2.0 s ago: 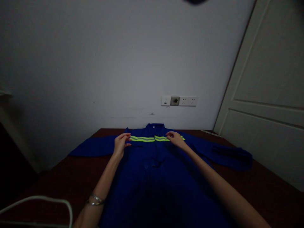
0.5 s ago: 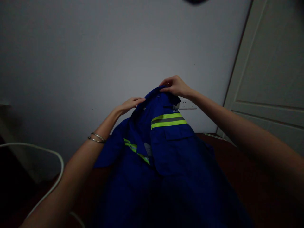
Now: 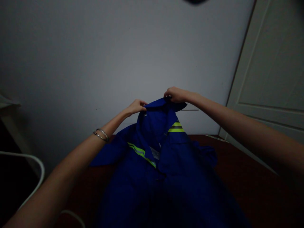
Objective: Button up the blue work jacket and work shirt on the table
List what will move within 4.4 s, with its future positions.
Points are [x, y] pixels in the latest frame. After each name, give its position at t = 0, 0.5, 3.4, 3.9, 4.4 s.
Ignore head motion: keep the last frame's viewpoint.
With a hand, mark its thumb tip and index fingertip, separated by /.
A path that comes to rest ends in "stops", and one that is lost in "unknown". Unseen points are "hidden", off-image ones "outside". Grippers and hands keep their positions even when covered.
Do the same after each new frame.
dark blue work jacket with reflective stripes: [159, 172] [160, 172] [97, 172] stops
left hand: [146, 111]/[150, 108] [143, 112]/[143, 111] unknown
right hand: [171, 101]/[164, 100] [176, 103]/[173, 104] [133, 168]/[132, 161] [172, 152]/[174, 148] [176, 152]/[176, 147]

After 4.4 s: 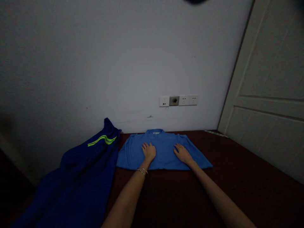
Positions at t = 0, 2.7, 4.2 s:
light blue short-sleeved work shirt: [162, 151] [162, 148] [157, 195]
right hand: [174, 150]/[175, 145] [195, 124]/[195, 122] [195, 186]/[187, 179]

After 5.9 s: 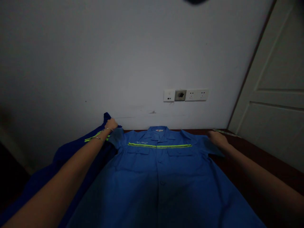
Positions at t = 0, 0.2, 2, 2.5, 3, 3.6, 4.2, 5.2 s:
left hand: [117, 125]/[116, 123] [139, 122]/[140, 121] [158, 142]/[156, 144] [158, 141]/[157, 142] [158, 141]/[157, 142] [158, 141]/[157, 142] [158, 145]/[157, 147] [157, 146]/[155, 148]

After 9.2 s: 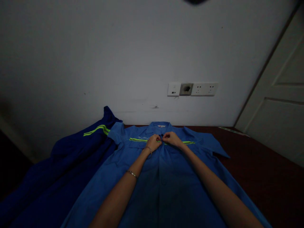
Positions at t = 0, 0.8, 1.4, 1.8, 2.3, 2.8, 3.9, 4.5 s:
left hand: [160, 142]/[161, 141] [155, 136]/[156, 136] [137, 142]/[137, 145] [135, 150]/[139, 149] [137, 150]/[139, 145] [139, 145]/[139, 145] [137, 141]/[140, 139] [137, 140]/[138, 139]
right hand: [163, 140]/[163, 140] [163, 135]/[164, 136] [146, 144]/[145, 145] [140, 147]/[141, 150] [142, 144]/[143, 148] [142, 141]/[143, 144] [142, 142]/[139, 140] [143, 141]/[140, 140]

